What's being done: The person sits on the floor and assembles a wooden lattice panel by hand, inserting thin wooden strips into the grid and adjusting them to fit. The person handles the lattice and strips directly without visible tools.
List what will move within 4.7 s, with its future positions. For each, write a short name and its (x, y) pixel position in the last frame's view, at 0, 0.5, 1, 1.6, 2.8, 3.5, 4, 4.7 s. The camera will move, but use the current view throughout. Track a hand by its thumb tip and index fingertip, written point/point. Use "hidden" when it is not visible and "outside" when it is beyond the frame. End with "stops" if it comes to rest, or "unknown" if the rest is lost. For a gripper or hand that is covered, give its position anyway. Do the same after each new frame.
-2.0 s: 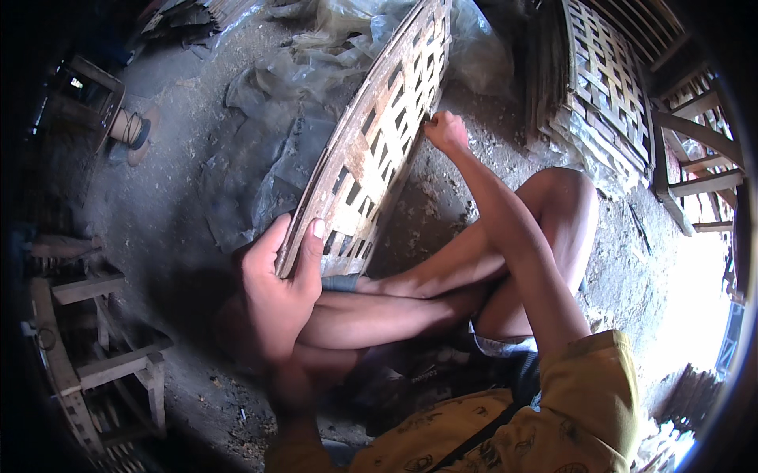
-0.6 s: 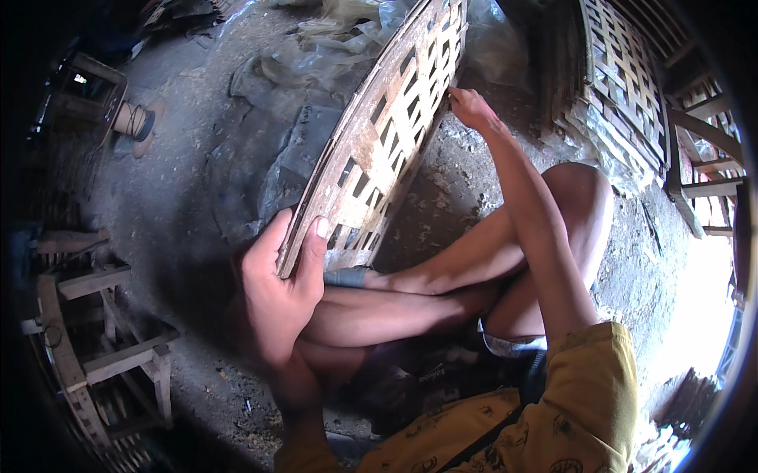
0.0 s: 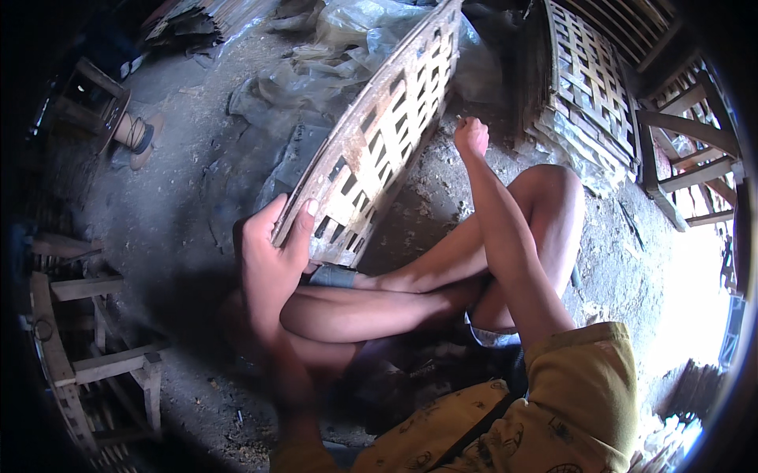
woven wooden lattice panel: (381, 136) (371, 135) (371, 134) (382, 128) (383, 135) (372, 131) (366, 145) (365, 144)
small thin wooden strip: (459, 119) (437, 117) (430, 119) (462, 109) (455, 90) (402, 67) (343, 104) (347, 168)
left hand: (311, 207)/(302, 216) (306, 203)/(301, 216) (306, 207)/(302, 219) (312, 216)/(309, 220) (314, 211)/(308, 221) (308, 205)/(305, 216) (306, 200)/(306, 215) (301, 220)/(325, 191)
right hand: (454, 121)/(460, 122) (433, 118)/(437, 109) (427, 122)/(426, 113) (454, 111)/(456, 108) (456, 88)/(459, 95) (393, 65)/(391, 51) (348, 113)/(352, 99) (339, 173)/(330, 168)

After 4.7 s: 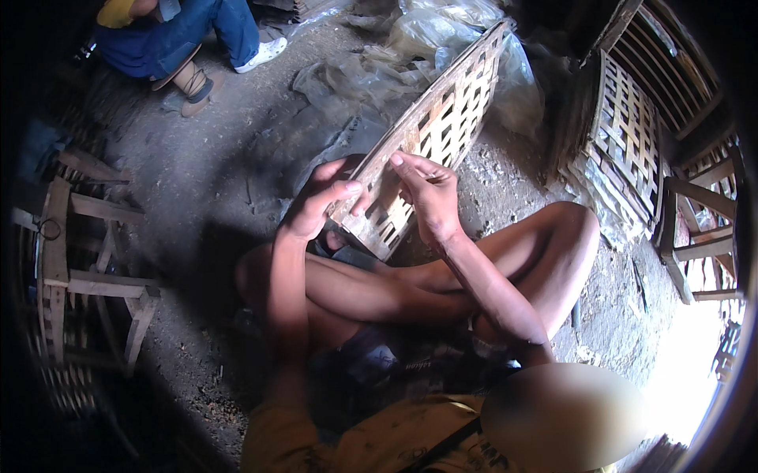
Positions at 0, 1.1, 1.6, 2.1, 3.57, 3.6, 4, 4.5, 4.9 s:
woven wooden lattice panel: (426, 140) (432, 135) (436, 135) (433, 142) (431, 161) (434, 161) (425, 154) (417, 159) (416, 165)
small thin wooden strip: (403, 158) (396, 174) hidden hidden (345, 275) (344, 276) (397, 240) (404, 231) (386, 236)
left hand: (356, 187)/(381, 171) (369, 168)/(390, 168) (367, 169)/(386, 170) (369, 167)/(398, 161) (378, 184)/(396, 179) (378, 183)/(396, 179) (366, 164)/(399, 170) stops
right hand: (395, 160)/(388, 155) (393, 186)/(398, 183) (395, 176)/(397, 177) (390, 195)/(393, 202) (372, 283)/(367, 266) (371, 293)/(362, 273) (400, 252)/(403, 240) (407, 236)/(421, 235) (393, 243)/(394, 234)

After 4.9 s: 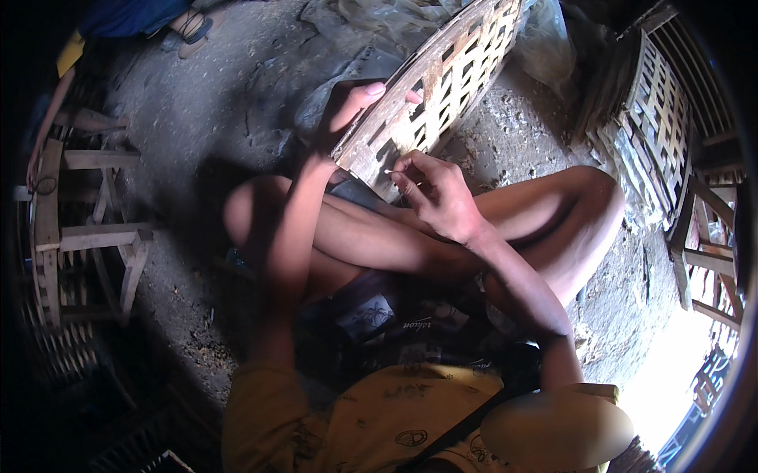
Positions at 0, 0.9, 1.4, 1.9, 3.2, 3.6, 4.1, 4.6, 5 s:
woven wooden lattice panel: (434, 95) (443, 89) (450, 76) (448, 71) (461, 76) (446, 74) stops
small thin wooden strip: (392, 173) (392, 151) (396, 149) (400, 147) (432, 93) (429, 110) (432, 111) stops
left hand: (377, 82)/(415, 100) (371, 82)/(420, 103) (370, 81)/(419, 105) (368, 81)/(414, 101) (369, 87)/(410, 82) (363, 85)/(409, 85) (362, 85)/(407, 84) (373, 87)/(408, 92) (362, 84)/(405, 84)
right hand: (399, 180)/(401, 171) (386, 154)/(384, 175) (392, 156)/(390, 175) (396, 152)/(392, 168) (430, 98)/(421, 122) (435, 110)/(423, 130) (431, 108)/(419, 128) (427, 124)/(430, 116) (421, 122)/(426, 111)

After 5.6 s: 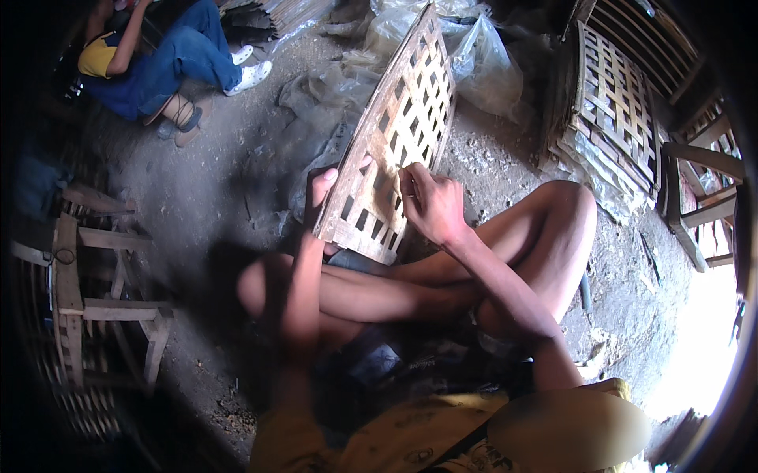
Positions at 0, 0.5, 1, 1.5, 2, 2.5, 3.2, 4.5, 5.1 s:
woven wooden lattice panel: (400, 140) (406, 139) (416, 129) (428, 138) (435, 137) (440, 134) (443, 132) (448, 141) (443, 137)
small thin wooden strip: (400, 169) (418, 153) (392, 148) (458, 94) (470, 73) (472, 73) (475, 74) hidden (473, 62)
left hand: (328, 167)/(364, 156) (344, 175)/(377, 171) (362, 181)/(395, 183) (375, 201)/(404, 198) (390, 211)/(409, 201) (399, 216)/(411, 200) (403, 213)/(413, 199) (407, 225)/(415, 201) (408, 218)/(413, 207)
right hand: (404, 184)/(410, 180) (423, 159)/(425, 171) (412, 149)/(415, 141) (470, 99)/(468, 93) (476, 81)/(474, 70) (471, 92)/(472, 73) (484, 80)/(480, 68) (477, 94)/(479, 88) (470, 70)/(471, 60)

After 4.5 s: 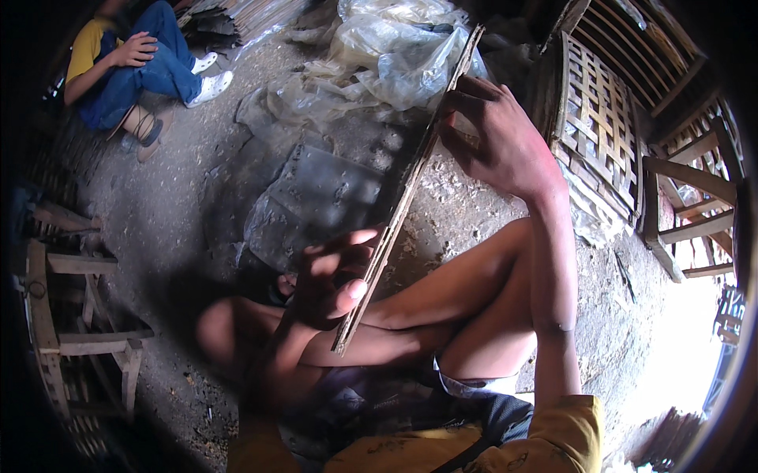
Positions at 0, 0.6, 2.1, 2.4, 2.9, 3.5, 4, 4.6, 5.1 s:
woven wooden lattice panel: (410, 187) (404, 182) (438, 185) (445, 183) (439, 187) (432, 186) (445, 180) (440, 183) (392, 188)
small thin wooden strip: hidden (445, 86) (528, 52) hidden hidden hidden hidden hidden (435, 115)
left hand: (361, 289)/(372, 253) (361, 282)/(369, 260) (357, 308)/(372, 261) (366, 312)/(374, 281) (363, 308)/(380, 260) (357, 296)/(375, 250) (366, 301)/(380, 248) (365, 294)/(381, 263) (319, 256)/(356, 250)
right hand: (446, 131)/(450, 122) (441, 96)/(443, 83) (538, 62)/(533, 51) (527, 64)/(535, 49) (522, 68)/(525, 49) (518, 88)/(511, 77) (529, 65)/(530, 56) (520, 94)/(514, 81) (447, 130)/(436, 115)

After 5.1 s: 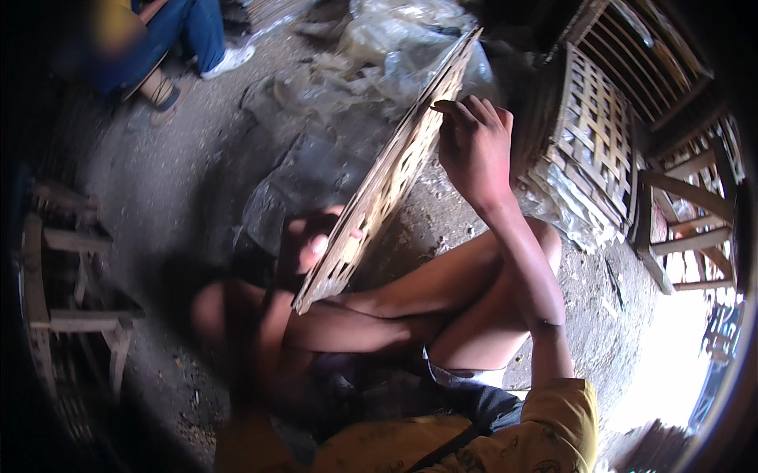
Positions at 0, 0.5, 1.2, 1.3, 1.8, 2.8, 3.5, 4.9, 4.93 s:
woven wooden lattice panel: (391, 175) (366, 180) (365, 181) (359, 183) (381, 172) (335, 162) (344, 169) (325, 196) (324, 195)
small thin wooden strip: (436, 109) (383, 154) hidden hidden hidden (493, 111) (476, 124) hidden hidden
left hand: (316, 237)/(351, 235) (309, 213)/(342, 214) (351, 223)/(355, 213) (350, 225)/(353, 215) (352, 218)/(360, 202) (238, 192)/(253, 180) (249, 191)/(252, 196) (265, 186)/(254, 177) (265, 186)/(254, 179)
right hand: (447, 123)/(437, 108) (402, 161)/(384, 151) (336, 272)/(309, 260) (338, 274)/(310, 261) (339, 267)/(313, 268) (500, 118)/(495, 112) (470, 130)/(463, 123) (399, 225)/(395, 221) (397, 230)/(393, 226)

